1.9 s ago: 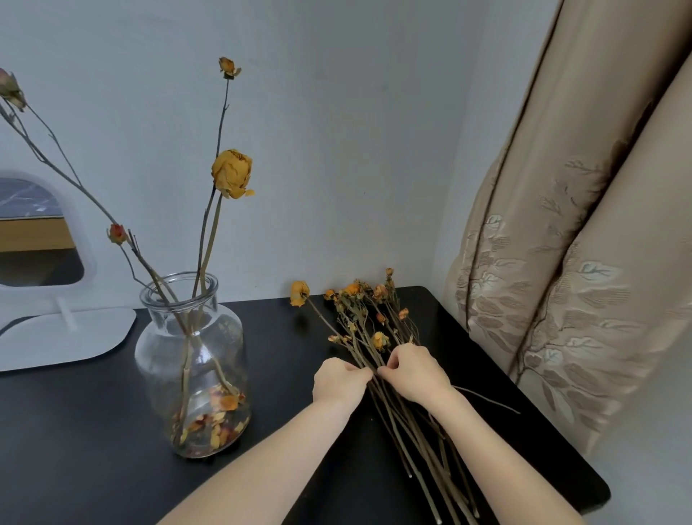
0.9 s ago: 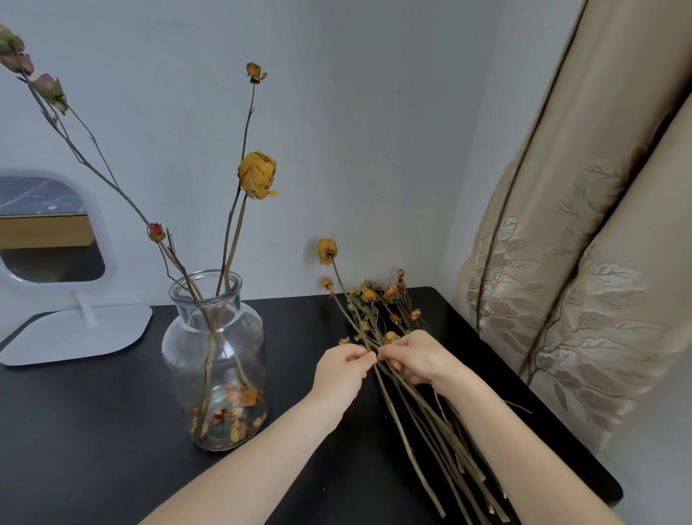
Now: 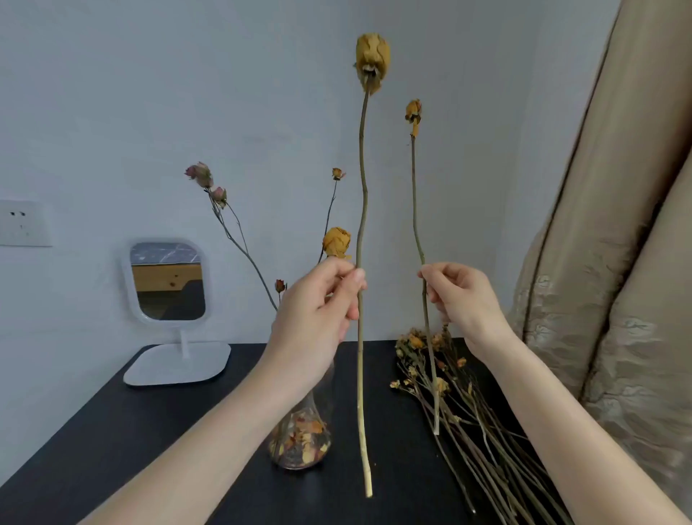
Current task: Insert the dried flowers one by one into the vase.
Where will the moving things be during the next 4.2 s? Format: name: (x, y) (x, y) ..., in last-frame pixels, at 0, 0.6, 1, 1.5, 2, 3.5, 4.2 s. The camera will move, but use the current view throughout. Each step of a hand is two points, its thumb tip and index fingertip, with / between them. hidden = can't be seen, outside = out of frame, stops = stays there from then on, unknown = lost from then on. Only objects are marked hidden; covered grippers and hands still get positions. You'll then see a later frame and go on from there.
dried yellow rose with ruffled head: (360, 254) (132, 75) (203, 151) (269, 232) (292, 297) stops
dried orange rosebud with hanging petal: (423, 265) (365, 228) (367, 225) (370, 233) (365, 238) (328, 270) (298, 264)
left hand: (358, 270)/(368, 289) (141, 125)/(158, 145) (211, 176)/(225, 192) (274, 264)/(280, 270) (277, 255)/(283, 260) (325, 348)/(311, 322) (325, 348)/(311, 323)
right hand: (424, 266)/(415, 280) (368, 230)/(357, 243) (371, 230)/(358, 242) (374, 240)/(362, 251) (368, 249)/(357, 258) (318, 294)/(317, 301) (293, 254)/(287, 270)

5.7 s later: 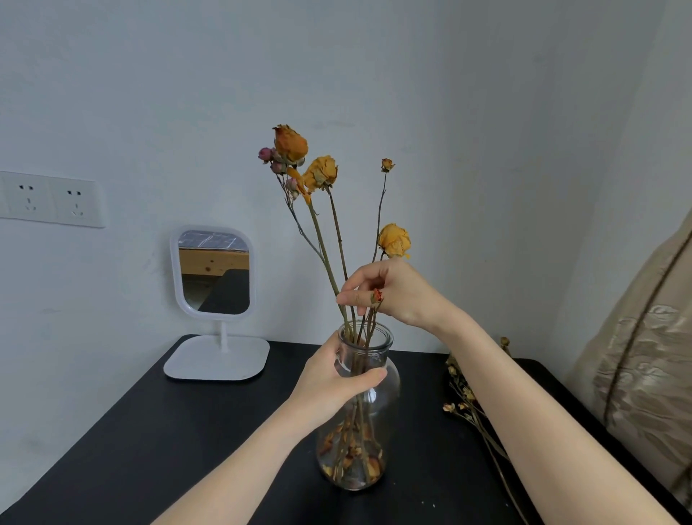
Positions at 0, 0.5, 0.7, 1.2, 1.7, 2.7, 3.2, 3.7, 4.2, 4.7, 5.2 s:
dried orange rosebud with hanging petal: (337, 294) (346, 276) (357, 251) (335, 297) (335, 305) (332, 287) stops
dried yellow rose on long pale stem: hidden hidden hidden hidden hidden hidden (532, 484) (510, 485) (488, 450) (473, 456) (475, 452)
branched dried stem with green buds: hidden hidden hidden hidden hidden hidden hidden hidden (544, 446) (543, 442) (550, 422)
left hand: (390, 367)/(372, 333) (390, 370)/(375, 334) (389, 371)/(376, 334) (389, 369)/(372, 336) (380, 366)/(367, 335) (462, 503)/(467, 494) (533, 459)/(513, 486) (512, 454)/(519, 474) (485, 414)/(499, 432) (470, 420)/(483, 438) (472, 412)/(488, 430)
right hand: (333, 297)/(337, 299) (342, 281)/(340, 283) (355, 252)/(353, 256) (334, 301)/(332, 301) (333, 308)/(332, 308) (494, 396)/(492, 398) (534, 451)/(534, 449) (513, 453)/(523, 457) (532, 432)/(539, 447) (531, 435)/(542, 453) (537, 404)/(539, 417)

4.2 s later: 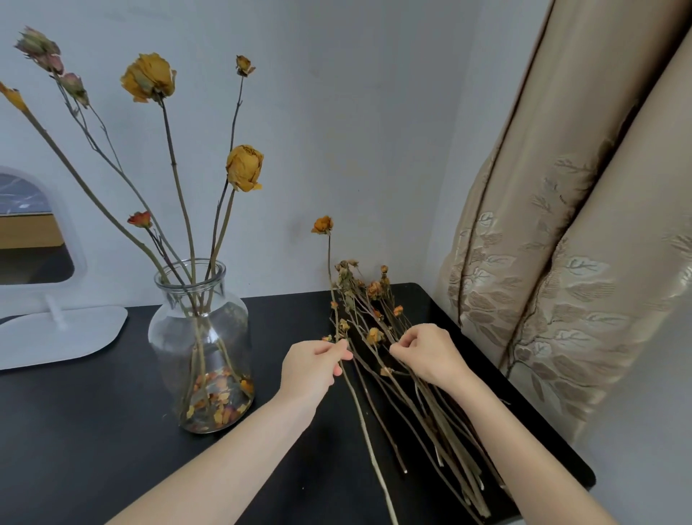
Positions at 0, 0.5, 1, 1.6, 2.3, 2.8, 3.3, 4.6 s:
dried yellow rose on long pale stem: (344, 370) (331, 379) (331, 375) (235, 192) outside (106, 100) (131, 165) (147, 241)
branched dried stem with green buds: (400, 355) (398, 352) (400, 333) (348, 266) (286, 248) (291, 255) (289, 260) (297, 202)
left hand: (343, 338)/(353, 352) (329, 347)/(339, 361) (328, 339)/(340, 353) (225, 192)/(256, 225) outside (59, 81)/(115, 131) (107, 114)/(141, 154) (132, 213)/(142, 207)
right hand: (390, 345)/(397, 357) (389, 348)/(397, 362) (390, 320)/(392, 331) (346, 238)/(340, 252) (285, 218)/(278, 229) (290, 223)/(283, 235) (285, 230)/(279, 240) (305, 189)/(293, 198)

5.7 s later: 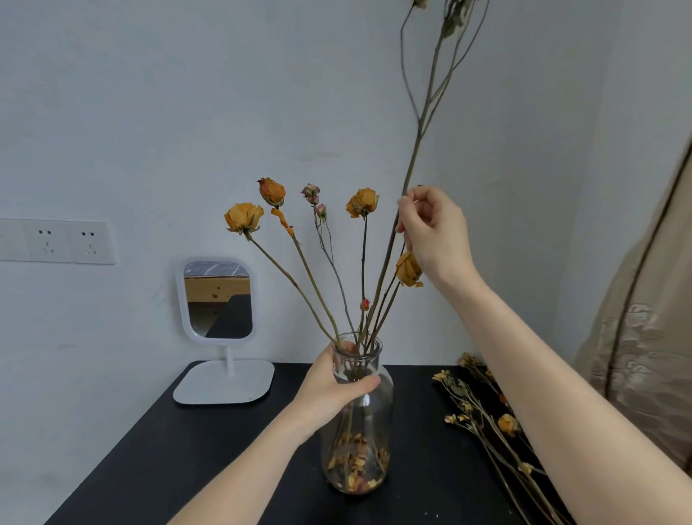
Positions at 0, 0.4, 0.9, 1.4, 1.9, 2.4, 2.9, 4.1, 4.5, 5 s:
branched dried stem with green buds: (402, 206) (357, 266) (352, 315) (349, 320) (350, 322) (350, 313) stops
short dried sprig with pale orange buds: hidden hidden hidden hidden hidden hidden (519, 505) (483, 474) (474, 478) (463, 488)
left hand: (382, 375)/(363, 346) (376, 374)/(359, 350) (377, 374)/(358, 348) (378, 376)/(359, 349) (379, 379)/(362, 351) (345, 408)/(312, 380) (484, 488)/(487, 485) (480, 448)/(473, 467) (471, 457)/(464, 473) (462, 466)/(452, 481)
right hand: (406, 198)/(400, 203) (358, 267)/(353, 274) (358, 323)/(354, 330) (346, 317)/(350, 328) (347, 320)/(350, 328) (397, 334)/(399, 339) (560, 457)/(557, 471) (526, 452)/(532, 467) (521, 460)/(533, 467) (490, 477)/(502, 481)

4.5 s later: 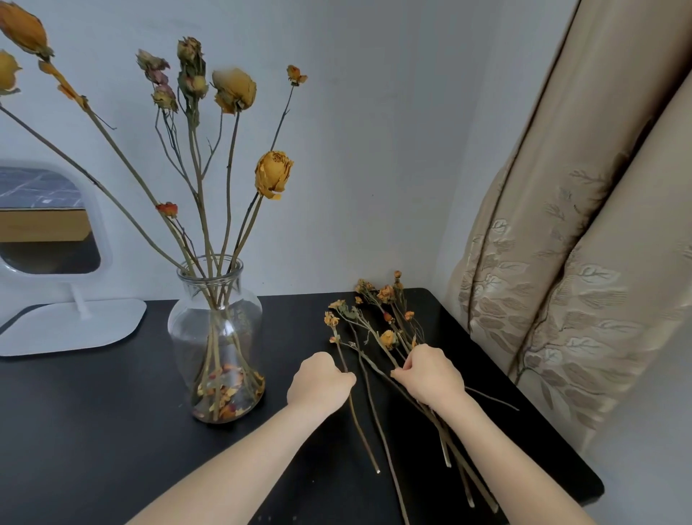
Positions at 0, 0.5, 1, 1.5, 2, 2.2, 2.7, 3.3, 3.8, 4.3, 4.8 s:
short dried sprig with pale orange buds: (348, 390) (337, 400) (334, 397) (328, 368) (119, 269) (17, 170) (137, 166) (179, 249) (206, 301) stops
thin dried stem with bent tip and tiny bud: hidden (381, 380) (391, 372) (385, 330) (337, 236) (312, 196) (291, 185) (292, 216) (287, 197) (300, 66) (245, 142)
left hand: (347, 372)/(337, 386) (338, 380)/(325, 395) (336, 373)/(328, 396) (329, 354)/(330, 365) (133, 297)/(144, 319) (46, 201)/(73, 216) (133, 168)/(152, 175) (166, 185)/(174, 208) (184, 257)/(165, 226) (243, 292)/(220, 267) (244, 295)/(216, 275)
right hand: (393, 368)/(402, 372) (364, 386)/(375, 388) (384, 355)/(379, 372) (382, 304)/(370, 316) (342, 224)/(324, 235) (320, 193)/(297, 205) (299, 183)/(276, 195) (299, 211)/(279, 221) (293, 200)/(273, 210) (303, 79)/(279, 87) (246, 145)/(238, 152)

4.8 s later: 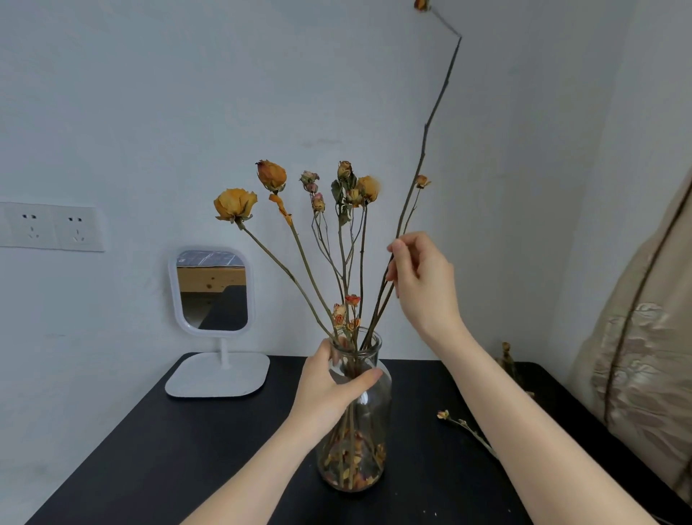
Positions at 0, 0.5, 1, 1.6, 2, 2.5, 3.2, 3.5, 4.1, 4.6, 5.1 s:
thin dried stem with bent tip and tiny bud: (397, 238) (376, 256) (366, 304) (364, 300) (360, 304) stops
short dried stem with small orange bud: (481, 441) (481, 441) (481, 441) (481, 441) (481, 441) (481, 441) (481, 441) (481, 441) (501, 480) (474, 467) (442, 435)
leafy dried stem with small buds: hidden hidden hidden hidden hidden hidden hidden (533, 471) (534, 470) (550, 453) (545, 405)
left hand: (384, 367)/(359, 346) (384, 367)/(359, 346) (382, 368)/(355, 341) (384, 368)/(354, 340) (382, 368)/(358, 343) (382, 368)/(358, 342) (373, 462)/(360, 454) (499, 489)/(501, 501) (511, 462)/(493, 463) (476, 438)/(468, 453) (454, 436)/(466, 443)
right hand: (398, 241)/(388, 245) (377, 257)/(370, 265) (360, 303)/(364, 313) (358, 290)/(363, 305) (359, 307)/(362, 313) (363, 310)/(364, 313) (463, 403)/(462, 400) (554, 454)/(553, 452) (517, 457)/(528, 459) (530, 434)/(534, 450) (530, 375)/(525, 386)

